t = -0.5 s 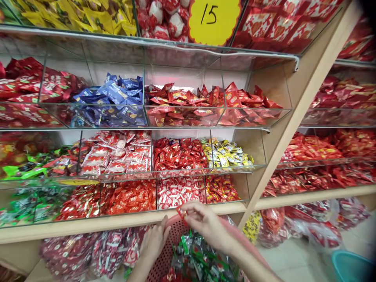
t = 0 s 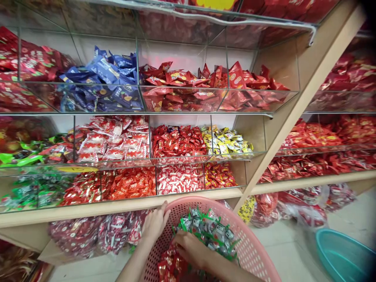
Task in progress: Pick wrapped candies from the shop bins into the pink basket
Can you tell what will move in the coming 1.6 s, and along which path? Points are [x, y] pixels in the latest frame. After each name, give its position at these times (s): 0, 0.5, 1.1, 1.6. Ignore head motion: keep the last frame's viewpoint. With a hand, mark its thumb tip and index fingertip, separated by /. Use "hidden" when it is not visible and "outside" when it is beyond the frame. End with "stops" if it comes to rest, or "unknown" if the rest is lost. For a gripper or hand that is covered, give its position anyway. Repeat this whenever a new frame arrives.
pink plastic basket: [206, 247] [202, 234] [204, 223] [202, 220]
right hand: [179, 249]/[172, 252] [169, 252]/[160, 251] [199, 147]/[197, 151] [197, 151]/[196, 154]

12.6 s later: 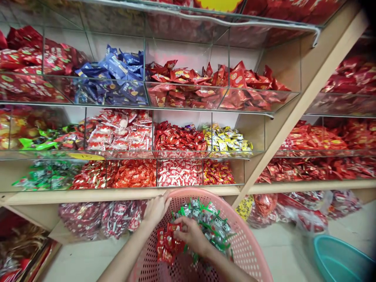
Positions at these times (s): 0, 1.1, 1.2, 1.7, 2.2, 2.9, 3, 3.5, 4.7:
pink plastic basket: [197, 243] [198, 225] [197, 222] [198, 213] [199, 213] [199, 217] [202, 220] [205, 229] [201, 219]
red wrapped candy: hidden hidden hidden hidden [187, 138] [184, 162] [188, 180] [196, 204] hidden
right hand: [173, 233]/[174, 226] [167, 232]/[164, 222] [171, 215]/[167, 206] [185, 137]/[191, 139] [191, 138]/[191, 144] [190, 165]/[190, 169] [194, 179]/[192, 181] [203, 202]/[200, 203] unknown

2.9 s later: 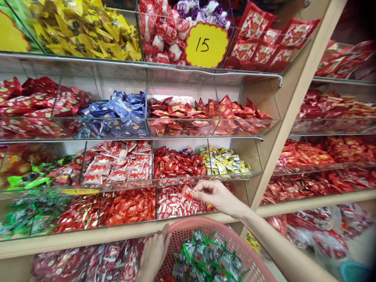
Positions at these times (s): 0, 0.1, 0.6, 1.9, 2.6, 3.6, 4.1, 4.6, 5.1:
pink plastic basket: [209, 256] [212, 261] [217, 273] [211, 259] [210, 253] [208, 252] [203, 248] [206, 259] [208, 269]
red wrapped candy: [187, 192] [194, 214] [205, 245] hidden hidden hidden hidden hidden hidden
red wrapped candy: hidden hidden hidden hidden hidden [185, 174] [192, 182] [178, 247] [177, 277]
right hand: [194, 196]/[195, 199] [200, 212]/[198, 214] [213, 241]/[210, 242] unknown

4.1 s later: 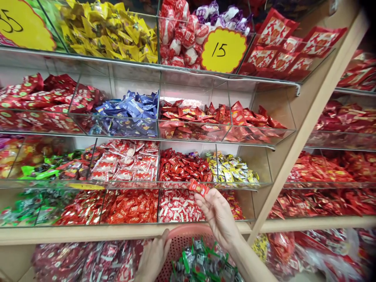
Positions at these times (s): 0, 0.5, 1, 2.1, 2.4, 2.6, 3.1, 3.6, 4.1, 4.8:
pink plastic basket: [203, 259] [206, 271] [208, 281] [209, 262] [210, 265] [210, 266] [212, 269] outside outside [216, 275]
red wrapped candy: [198, 187] [178, 255] outside hidden hidden hidden hidden hidden hidden hidden
red wrapped candy: hidden hidden hidden hidden hidden hidden [206, 177] [181, 272] hidden hidden
right hand: [206, 194]/[210, 197] [184, 254]/[189, 254] outside [206, 174]/[202, 176] [205, 175]/[204, 178] [206, 176]/[207, 181] [213, 173]/[213, 175] [185, 264]/[184, 271] outside [216, 171]/[214, 173]

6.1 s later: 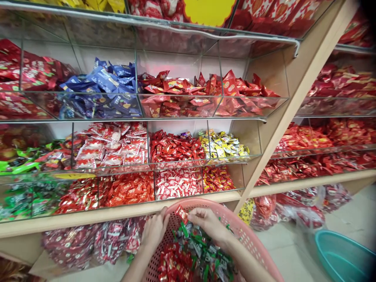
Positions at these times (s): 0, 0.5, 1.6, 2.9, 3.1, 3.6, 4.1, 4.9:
pink plastic basket: [204, 247] [206, 247] [205, 228] [207, 253] [207, 253] [208, 251] [206, 233] [205, 226]
red wrapped candy: [182, 214] [173, 249] hidden hidden hidden hidden hidden hidden
red wrapped candy: hidden hidden hidden [178, 241] [182, 250] hidden hidden hidden
right hand: [188, 216]/[189, 222] [179, 257]/[178, 260] [195, 149]/[196, 152] [187, 237]/[186, 241] [191, 247]/[190, 253] [188, 254]/[188, 255] [190, 224]/[190, 233] [197, 143]/[188, 136]

